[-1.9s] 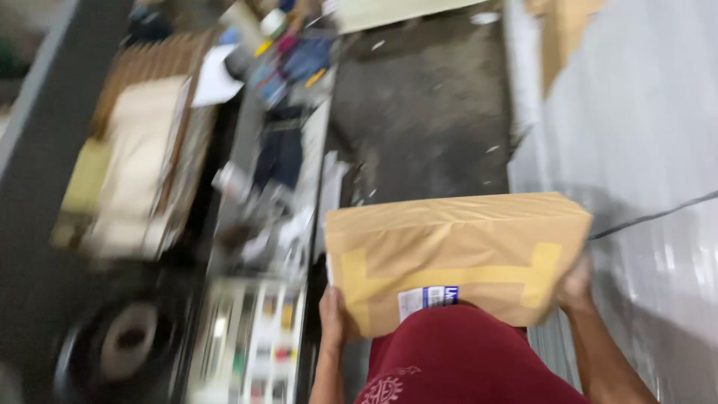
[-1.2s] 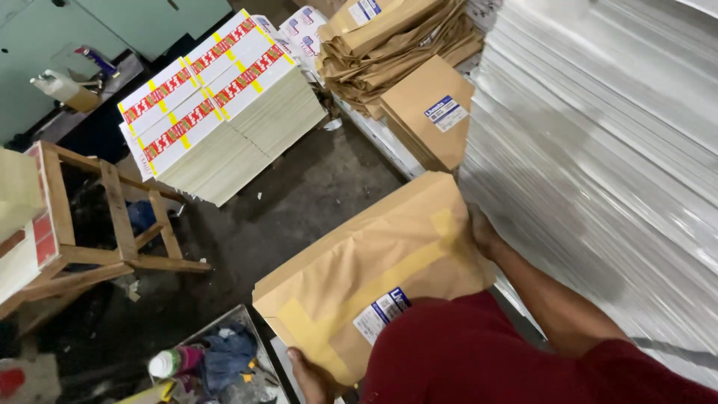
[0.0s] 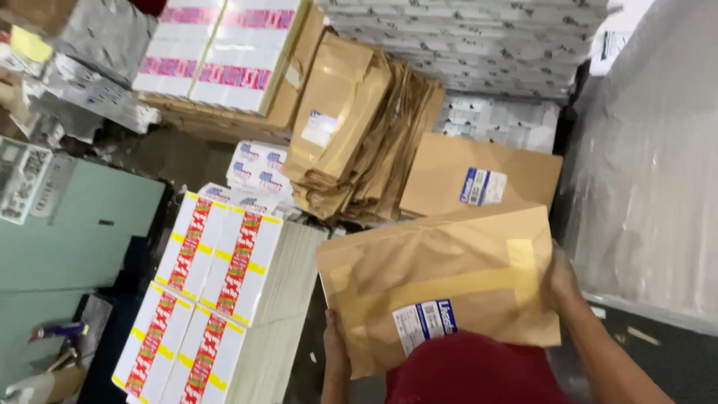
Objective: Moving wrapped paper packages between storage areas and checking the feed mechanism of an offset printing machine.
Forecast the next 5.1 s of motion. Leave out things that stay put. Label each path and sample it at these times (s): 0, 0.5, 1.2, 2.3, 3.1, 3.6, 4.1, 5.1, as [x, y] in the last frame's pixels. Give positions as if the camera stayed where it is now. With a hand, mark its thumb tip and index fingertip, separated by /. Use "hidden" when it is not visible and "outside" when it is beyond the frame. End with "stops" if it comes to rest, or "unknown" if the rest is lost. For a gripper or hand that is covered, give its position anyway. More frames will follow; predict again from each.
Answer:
brown paper package bundle with yellow tape: [440, 290] [450, 257] [459, 205] [487, 174] [475, 168] [463, 183] [463, 183] hidden
left hand: [327, 313]/[350, 306] [346, 227]/[363, 240] [380, 169]/[387, 180] [400, 177]/[414, 188] [388, 225]/[382, 233] [373, 247]/[364, 249] [359, 277]/[356, 265] [602, 372]/[596, 369]
right hand: [556, 247]/[533, 239] [552, 247]/[544, 255] [558, 211]/[549, 218] [564, 171]/[560, 184] [500, 199]/[528, 181] unknown

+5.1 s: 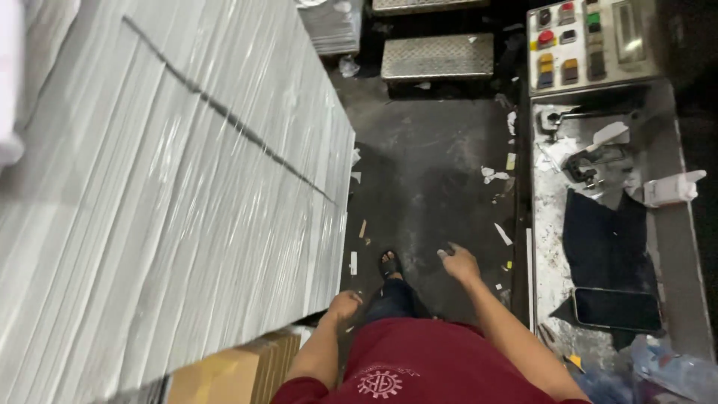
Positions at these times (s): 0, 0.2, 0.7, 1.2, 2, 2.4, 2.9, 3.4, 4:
left hand: [358, 298]/[360, 298] [352, 266]/[354, 269] [354, 158]/[354, 161] [365, 134]/[368, 134] [337, 14]/[334, 21] outside/[304, 6] [263, 28]/[267, 31] [217, 45]/[218, 56] [200, 53]/[206, 64]
right hand: [439, 252]/[449, 243] [443, 223]/[451, 220] [460, 176]/[475, 179] [469, 38]/[473, 40] outside/[422, 3] outside outside outside outside

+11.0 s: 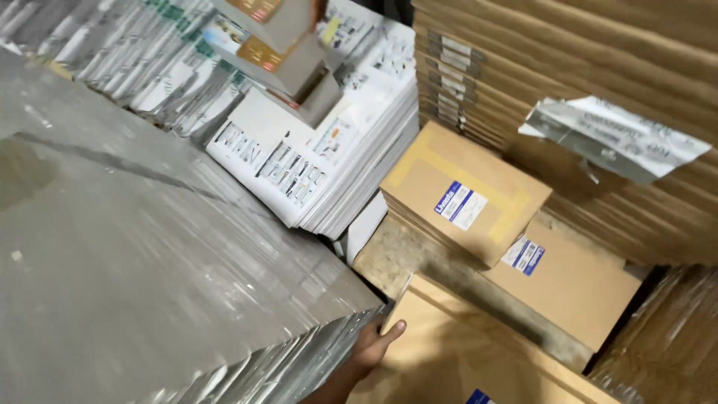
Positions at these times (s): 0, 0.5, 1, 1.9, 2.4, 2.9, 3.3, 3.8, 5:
plain brown paper package bundle with blue label: [494, 365] outside outside outside outside outside outside outside outside
left hand: [403, 317]/[400, 316] outside outside outside outside outside outside outside outside

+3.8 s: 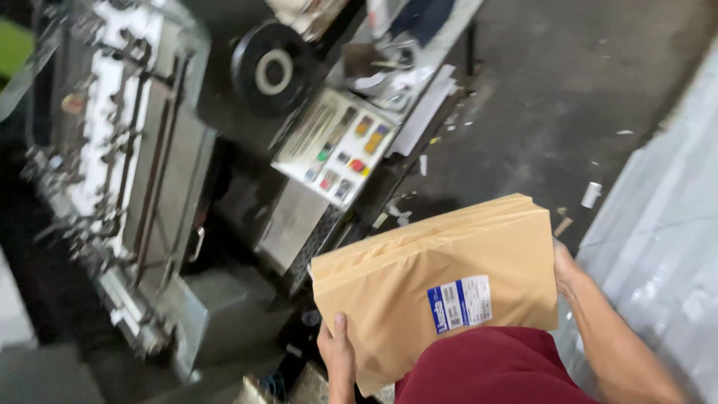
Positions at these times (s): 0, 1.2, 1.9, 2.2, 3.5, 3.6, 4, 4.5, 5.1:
plain brown paper package bundle with blue label: [438, 290] [593, 48] outside outside outside outside outside outside outside
left hand: [341, 314]/[337, 308] outside outside outside outside outside outside outside outside
right hand: [536, 229]/[518, 231] outside/[694, 91] outside outside outside outside outside outside outside

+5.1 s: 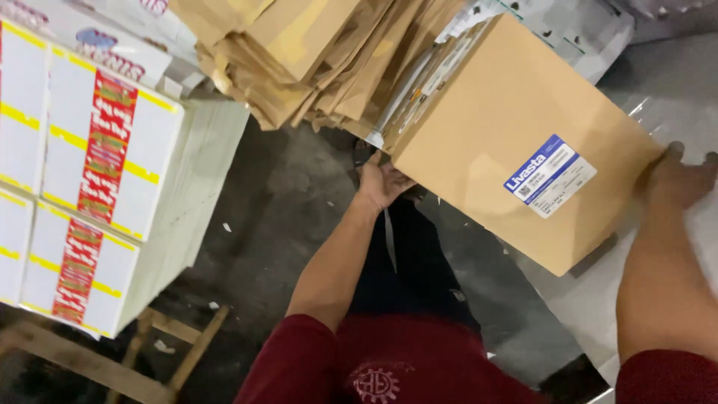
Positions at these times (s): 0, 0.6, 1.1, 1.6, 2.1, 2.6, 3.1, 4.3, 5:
plain brown paper package bundle with blue label: [525, 146] [459, 171] [483, 162] [412, 160] [429, 146] [431, 142] [471, 141] [525, 194] [523, 291]
left hand: [383, 153]/[408, 155] [377, 190]/[392, 184] [374, 145]/[391, 138] [372, 148]/[389, 138] [365, 152]/[375, 135] [363, 153]/[374, 136] [392, 133]/[391, 107] [407, 172]/[394, 162] [383, 231]/[374, 209]
right hand: [644, 146]/[665, 144] [434, 153]/[458, 122] [487, 147]/[481, 141] [403, 151]/[419, 125] [418, 145]/[436, 114] [419, 147]/[434, 111] [431, 147]/[456, 111] [552, 262]/[568, 267] [600, 364]/[592, 339]

